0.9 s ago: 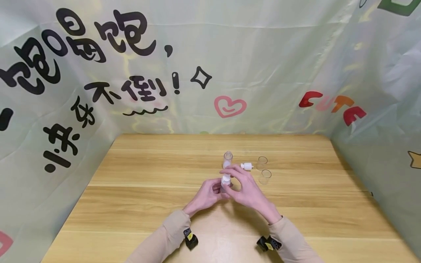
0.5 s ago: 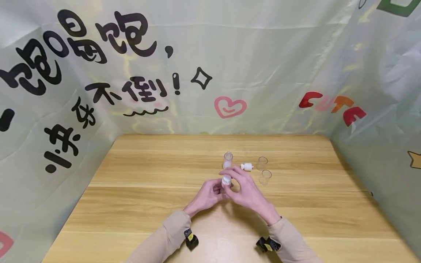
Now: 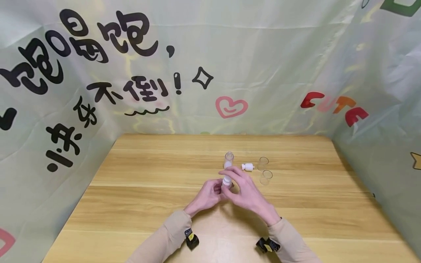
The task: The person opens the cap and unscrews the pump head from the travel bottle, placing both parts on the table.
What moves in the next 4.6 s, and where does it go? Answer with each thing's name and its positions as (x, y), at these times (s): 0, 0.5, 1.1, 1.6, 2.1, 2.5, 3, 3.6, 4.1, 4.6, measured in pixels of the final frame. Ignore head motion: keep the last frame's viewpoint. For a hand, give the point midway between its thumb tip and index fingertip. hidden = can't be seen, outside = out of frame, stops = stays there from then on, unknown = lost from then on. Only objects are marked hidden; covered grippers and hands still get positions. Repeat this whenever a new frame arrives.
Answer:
white pump head: (227, 180) (227, 180) (227, 182) (227, 182) (227, 182) (227, 183) (238, 171) (249, 175) (248, 178) (247, 179)
right hand: (224, 182) (224, 182) (225, 184) (225, 184) (224, 183) (226, 185) (237, 171) (249, 176) (249, 180) (249, 180)

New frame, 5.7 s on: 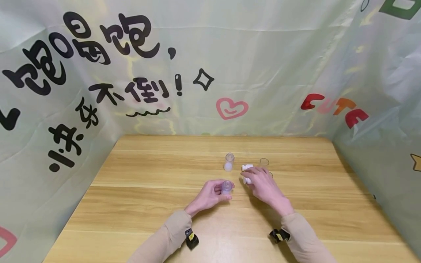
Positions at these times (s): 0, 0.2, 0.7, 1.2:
small translucent travel bottle: (226, 189) (228, 182) (232, 176) (231, 177)
left hand: (237, 192) (237, 185) (241, 178) (240, 179)

